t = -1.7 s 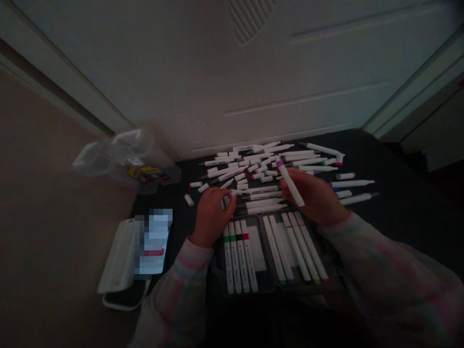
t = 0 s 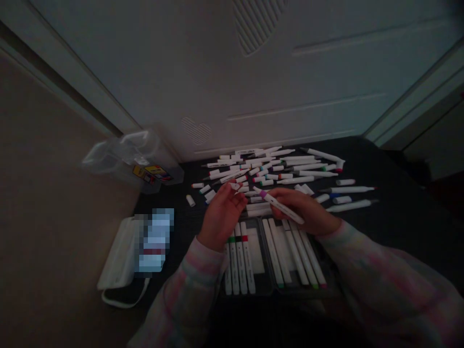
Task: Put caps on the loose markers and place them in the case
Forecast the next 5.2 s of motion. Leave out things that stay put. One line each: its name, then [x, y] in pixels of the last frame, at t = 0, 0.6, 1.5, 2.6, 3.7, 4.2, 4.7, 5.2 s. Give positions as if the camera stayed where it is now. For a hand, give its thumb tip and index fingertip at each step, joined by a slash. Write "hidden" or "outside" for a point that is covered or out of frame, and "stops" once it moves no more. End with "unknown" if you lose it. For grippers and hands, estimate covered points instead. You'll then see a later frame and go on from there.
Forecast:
white marker with purple band: [281, 207] [278, 213] [268, 207] [280, 201] [280, 199] [278, 196] [275, 202] [275, 211]
white marker cap with purple end: [237, 188] [241, 191] [250, 196] hidden hidden hidden hidden hidden
left hand: [231, 186]/[234, 182] [237, 189]/[238, 185] [249, 196]/[251, 187] [276, 217]/[269, 202] [273, 217]/[271, 216] [271, 214]/[268, 213] [268, 212]/[265, 212] [272, 218]/[269, 217]
right hand: [275, 200]/[267, 201] [271, 205]/[262, 203] [263, 211]/[255, 207] [285, 187]/[280, 182] [293, 180]/[274, 183] [302, 173]/[287, 167] [299, 170]/[291, 188] [287, 183]/[293, 202]

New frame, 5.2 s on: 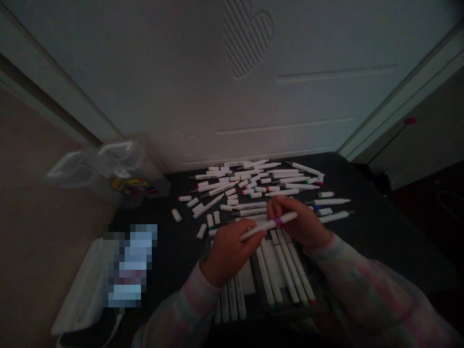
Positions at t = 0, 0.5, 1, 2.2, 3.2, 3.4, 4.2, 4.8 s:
white marker with purple band: [265, 226] [269, 234] [269, 237] [261, 220] [262, 224] [263, 226] [267, 222] [263, 220]
left hand: [263, 233]/[260, 233] [267, 244]/[256, 242] [269, 245]/[256, 246] [253, 220]/[258, 238] [255, 234]/[270, 235] [258, 236]/[271, 236] [266, 242]/[269, 233] [261, 235]/[259, 226]
right hand: [277, 198]/[283, 217] [274, 200]/[267, 230] [281, 200]/[271, 244] [279, 211]/[267, 204] [283, 202]/[270, 199] [283, 201]/[270, 199] [283, 199]/[271, 198] [278, 208]/[266, 204]

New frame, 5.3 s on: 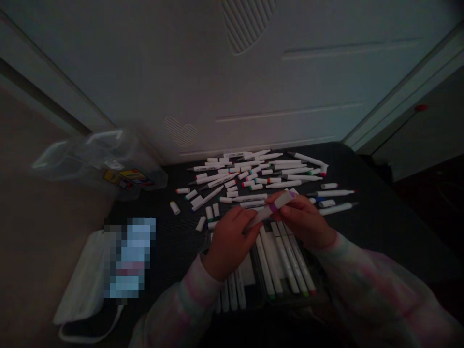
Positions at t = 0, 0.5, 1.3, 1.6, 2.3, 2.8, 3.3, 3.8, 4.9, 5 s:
white marker with purple band: [264, 214] [266, 215] [265, 215] [265, 214] [267, 213] [268, 213] [268, 214] [269, 217] [269, 232] [272, 235]
left hand: [259, 225]/[258, 219] [260, 225]/[258, 218] [262, 226]/[260, 220] [261, 226]/[261, 219] [263, 228]/[264, 214] [265, 232]/[267, 213] [265, 234]/[268, 214] [268, 235]/[273, 225] [269, 234]/[276, 232] [271, 239]/[276, 238]
right hand: [281, 209]/[268, 203] [277, 217]/[269, 208] [274, 215]/[271, 207] [277, 212]/[272, 203] [280, 202]/[275, 208] [277, 201]/[273, 205] [275, 201]/[272, 202] [273, 201]/[271, 202] [269, 204]/[273, 211] [267, 207]/[271, 212]

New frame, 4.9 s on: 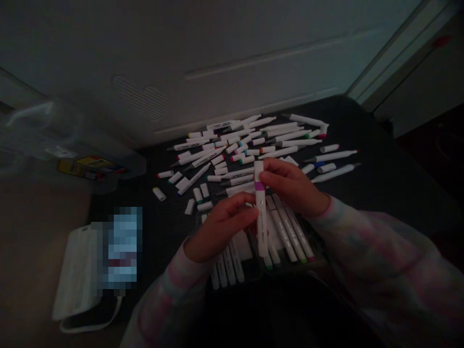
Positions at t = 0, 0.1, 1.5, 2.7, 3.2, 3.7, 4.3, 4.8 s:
white marker with purple band: [261, 209] [264, 212] [237, 193] stops
left hand: [261, 211]/[269, 207] [263, 216]/[269, 213] [238, 196]/[236, 192] stops
right hand: [258, 177]/[264, 185] [256, 180]/[262, 186] [257, 194]/[259, 194] [256, 199]/[261, 195] stops

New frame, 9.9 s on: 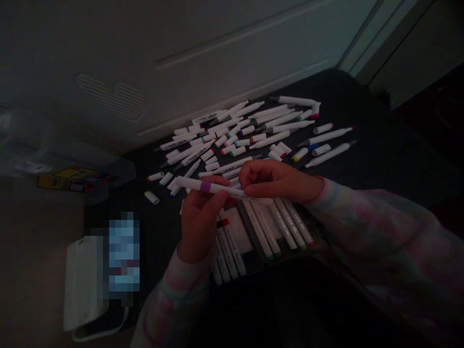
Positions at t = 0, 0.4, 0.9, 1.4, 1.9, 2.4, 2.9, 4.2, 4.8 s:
white marker with purple band: [225, 190] [227, 193] [252, 224] [244, 231] [247, 242] [239, 228] stops
left hand: [225, 190]/[227, 185] [204, 180]/[223, 178] [250, 208]/[244, 219] [241, 197]/[245, 204] [201, 242]/[206, 230] [251, 267]/[256, 249] [249, 264]/[251, 250] [249, 265]/[249, 247] [248, 264]/[248, 246]
right hand: [243, 196]/[248, 190] [244, 198]/[248, 192] [239, 195]/[231, 187] [238, 196]/[240, 193] [235, 205]/[238, 204] [233, 209]/[225, 207] [234, 211]/[220, 206] [233, 219]/[222, 208] [234, 218]/[224, 209]

